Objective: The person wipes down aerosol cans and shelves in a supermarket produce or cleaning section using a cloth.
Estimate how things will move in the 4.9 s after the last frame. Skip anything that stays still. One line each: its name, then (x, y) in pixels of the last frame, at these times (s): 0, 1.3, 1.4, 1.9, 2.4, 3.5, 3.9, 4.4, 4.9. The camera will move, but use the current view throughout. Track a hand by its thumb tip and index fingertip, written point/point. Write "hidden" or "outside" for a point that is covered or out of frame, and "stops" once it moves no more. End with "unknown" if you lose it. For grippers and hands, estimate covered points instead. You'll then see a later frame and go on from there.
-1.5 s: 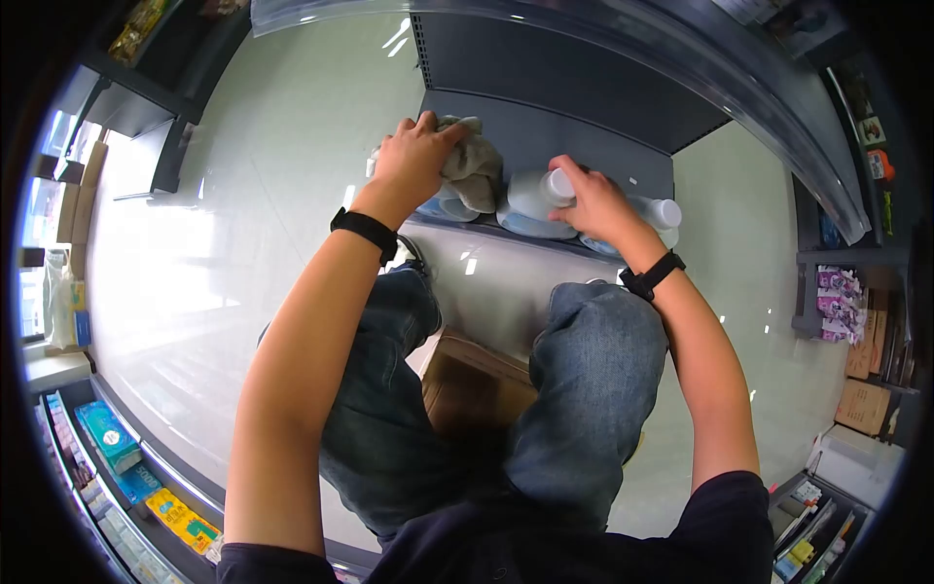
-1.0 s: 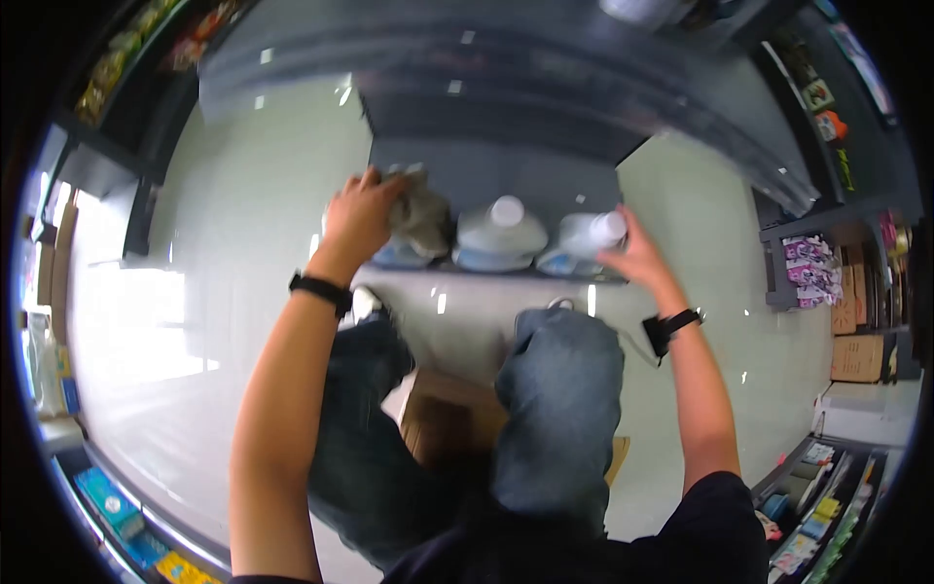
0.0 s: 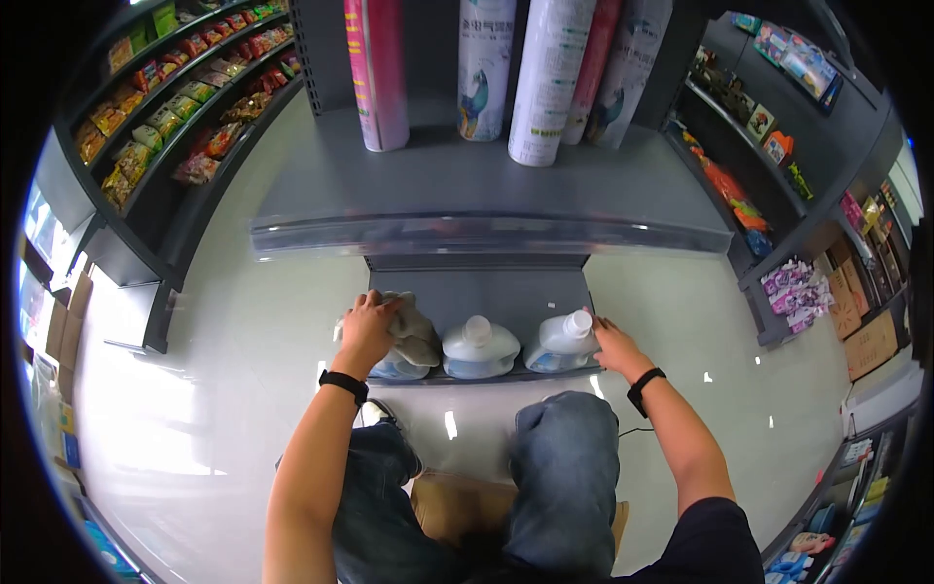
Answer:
grey cleaning cloth: (409, 331) (452, 311) (457, 308) (450, 302) (403, 386) (345, 320) (279, 358) (389, 388) (400, 377)
white aerosol can with teal label: (552, 70) (583, 42) (594, 64) (723, 170) (447, 326) (419, 377) (415, 373) (443, 370) (460, 374)
left hand: (382, 332)/(401, 303) (401, 269)/(433, 264) (398, 269)/(430, 260) (385, 284)/(426, 270) (417, 349)/(441, 340) (368, 352)/(355, 308) (260, 328)/(282, 301) (410, 369)/(392, 320) (459, 403)/(448, 356)
right hand: (596, 353)/(588, 311) (526, 64)/(581, 8) (519, 109)/(584, 37) (554, 323)/(674, 85) (407, 410)/(420, 345) (431, 426)/(433, 367) (417, 414)/(419, 365) (453, 403)/(457, 365) (442, 410)/(437, 374)

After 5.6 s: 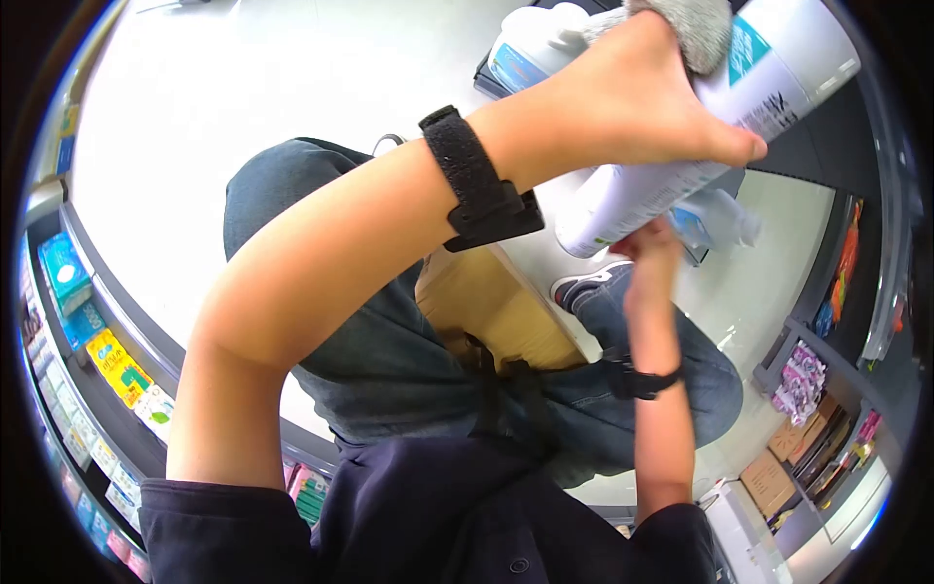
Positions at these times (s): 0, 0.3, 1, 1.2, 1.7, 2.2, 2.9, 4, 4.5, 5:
grey cleaning cloth: (683, 26) outside (667, 76) (667, 99) (709, 138) (623, 28) (668, 141) (627, 196) (595, 192) (650, 187)
white aerosol can with teal label: (700, 139) (689, 101) (642, 145) (658, 185) (702, 205) (624, 186) (626, 251) (759, 250) (769, 262) (774, 263)
left hand: (746, 180)/(743, 76) (725, 114)/(699, 24) (716, 118)/(702, 52) (717, 175)/(730, 111) (734, 237)/(732, 123) (554, 23)/(595, 17) (662, 214)/(700, 185) (655, 253)/(649, 223) (629, 189)/(608, 188) (624, 246)/(645, 218)
right hand: (635, 228)/(625, 219) (513, 267)/(502, 263) (534, 278)/(527, 254) (628, 272)/(631, 224) (636, 245)/(685, 194) (625, 235)/(676, 189) (601, 281)/(635, 235) (762, 250)/(750, 221) (751, 261)/(764, 226) (779, 254)/(766, 229)

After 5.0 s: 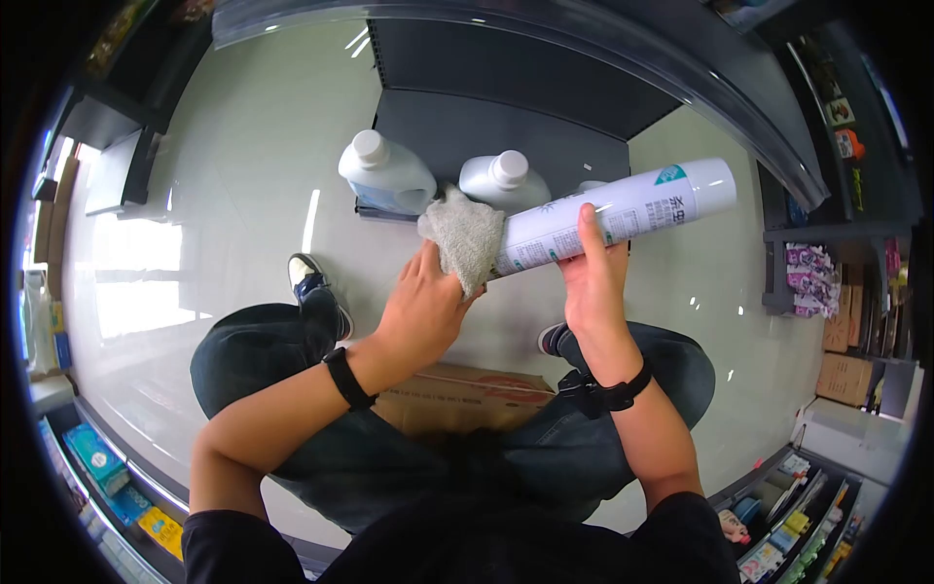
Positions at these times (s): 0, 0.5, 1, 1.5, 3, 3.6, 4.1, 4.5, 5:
grey cleaning cloth: (464, 237) (472, 255) (467, 294) (474, 266) (406, 188) (440, 188) (480, 155) (445, 164) (469, 147)
white aerosol can with teal label: (610, 218) (576, 207) (543, 245) (586, 220) (815, 309) (832, 306) (696, 343) (640, 356) (643, 371)
left hand: (469, 293)/(475, 262) (491, 310)/(494, 240) (490, 336)/(500, 274) (514, 319)/(505, 251) (402, 165)/(408, 128) (444, 169)/(457, 137) (469, 217)/(508, 161) (472, 197)/(470, 157) (498, 180)/(500, 141)
right hand: (593, 209)/(593, 194) (547, 241)/(542, 216) (579, 223)/(564, 197) (597, 216)/(592, 195) (821, 302)/(828, 333) (848, 304)/(837, 322) (701, 330)/(727, 345) (630, 347)/(648, 344) (629, 356)/(634, 353)

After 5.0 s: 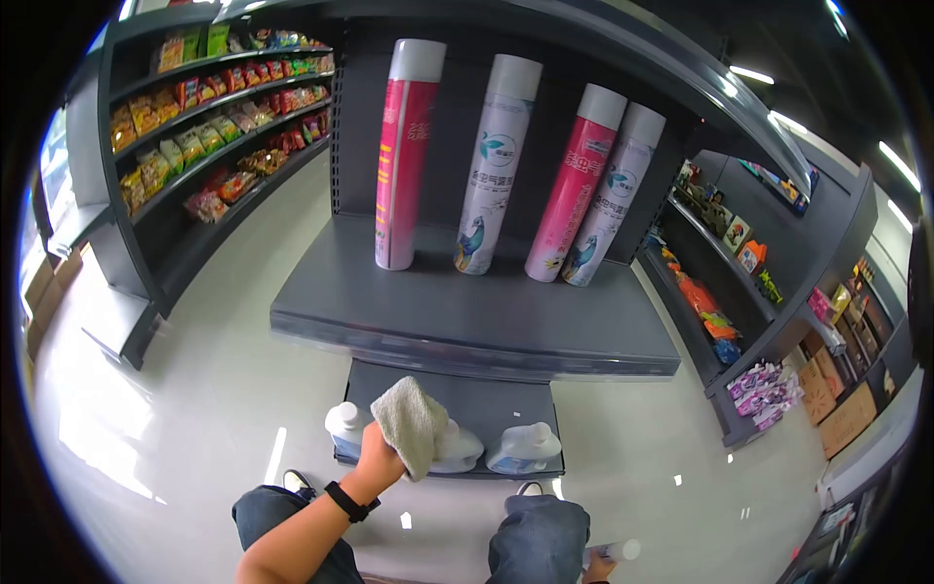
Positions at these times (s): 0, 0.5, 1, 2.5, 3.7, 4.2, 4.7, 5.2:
grey cleaning cloth: (412, 423) (395, 421) (376, 429) (334, 425) (412, 461) (430, 478) (413, 473) (405, 471)
pink aerosol can with white cap: (404, 156) (404, 156) (404, 156) (396, 235) (519, 439) (507, 439) (445, 453) (448, 472)
left hand: (429, 441)/(427, 419) (405, 442)/(404, 418) (378, 432)/(390, 411) (327, 398)/(359, 403) (422, 467)/(423, 442) (440, 503)/(452, 474) (412, 469)/(424, 446) (414, 483)/(424, 450)
right hand: (589, 547)/(596, 544) (585, 557)/(590, 557) (603, 530)/(601, 533) (334, 283)/(357, 217) (475, 453)/(495, 438) (460, 469)/(483, 442) (448, 485)/(445, 453) (421, 510)/(419, 478)

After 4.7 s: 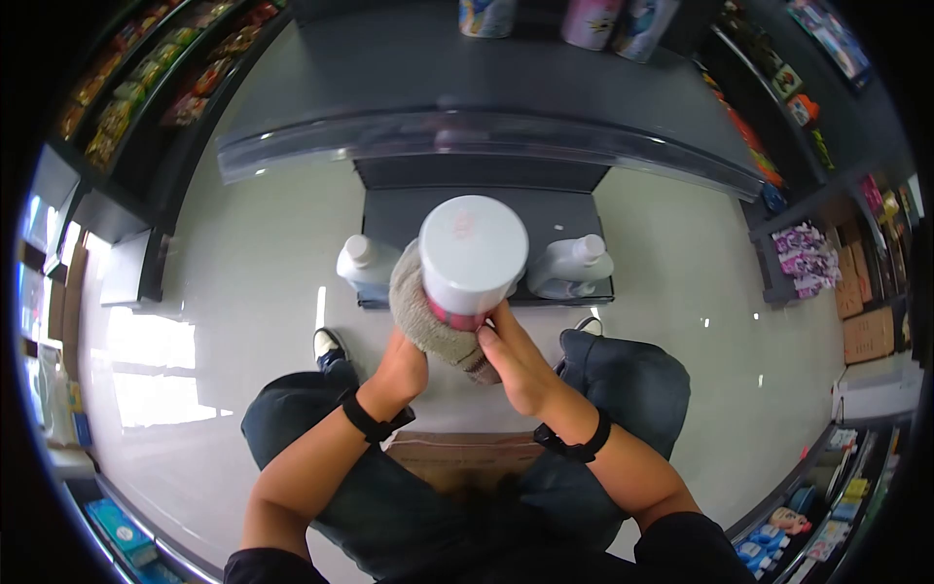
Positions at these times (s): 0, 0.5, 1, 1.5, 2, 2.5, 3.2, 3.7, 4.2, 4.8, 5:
grey cleaning cloth: (430, 318) (416, 320) (401, 281) (404, 293) (397, 299) (412, 294) (349, 274) (320, 277) (347, 290) (379, 322) (385, 334)
pink aerosol can with white cap: (467, 285) (474, 312) (444, 296) (446, 295) (448, 295) (442, 275) (392, 290) (348, 289) (331, 267) (317, 275) (313, 277)
left hand: (427, 314)/(442, 278) (428, 336)/(439, 284) (430, 322)/(413, 264) (394, 269)/(392, 245) (389, 286)/(390, 246) (458, 320)/(411, 261) (324, 243)/(319, 225) (271, 243)/(303, 232) (317, 254)/(329, 249) (344, 305)/(347, 287) (390, 329)/(368, 301)
right hand: (476, 332)/(468, 285) (446, 369)/(439, 323) (444, 366)/(455, 309) (446, 369)/(459, 312) (441, 343)/(458, 296) (438, 356)/(455, 299) (424, 365)/(439, 298) (419, 387)/(416, 308) (408, 360)/(420, 277) (434, 356)/(429, 292) (434, 357)/(431, 285)

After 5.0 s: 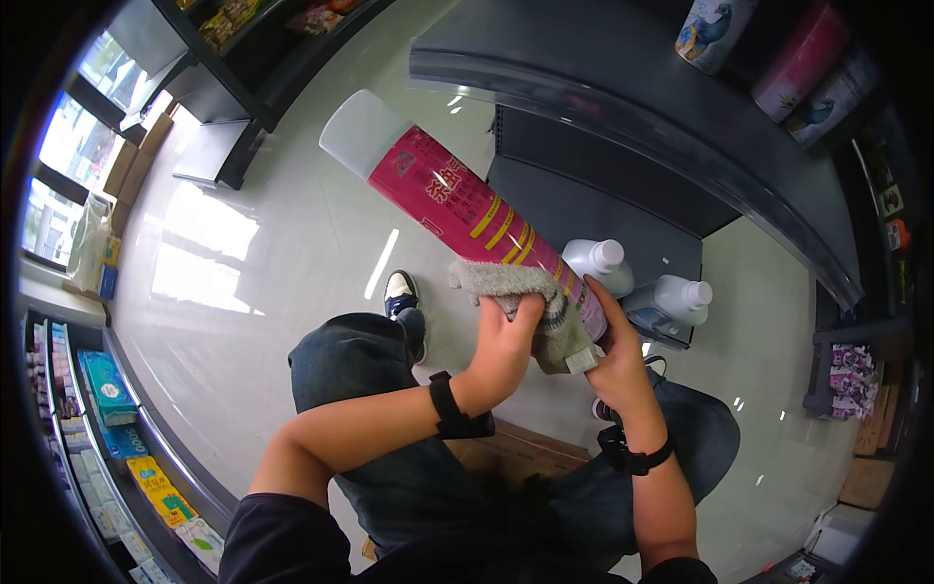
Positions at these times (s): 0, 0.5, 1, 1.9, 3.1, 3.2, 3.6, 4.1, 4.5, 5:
grey cleaning cloth: (533, 307) (533, 309) (555, 297) (612, 322) (588, 323) (597, 311) (598, 303) (586, 301) (590, 307) (595, 300)
pink aerosol can with white cap: (474, 219) (542, 216) (688, 259) (738, 335) (783, 344) (822, 378) (872, 445) hidden hidden (773, 525)
left hand: (545, 305)/(524, 267) (585, 338)/(583, 293) (597, 368)/(602, 298) (610, 373)/(632, 297) (590, 341)/(600, 293) (593, 327)/(603, 281) (587, 306)/(592, 272) (579, 308)/(586, 281) (581, 308)/(589, 283) (578, 291)/(581, 266)
right hand: (563, 346)/(588, 276) (594, 350)/(582, 281) (608, 362)/(620, 293) (683, 361)/(723, 303) (762, 357)/(785, 310) (811, 385)/(839, 347) (882, 417)/(889, 435) unknown

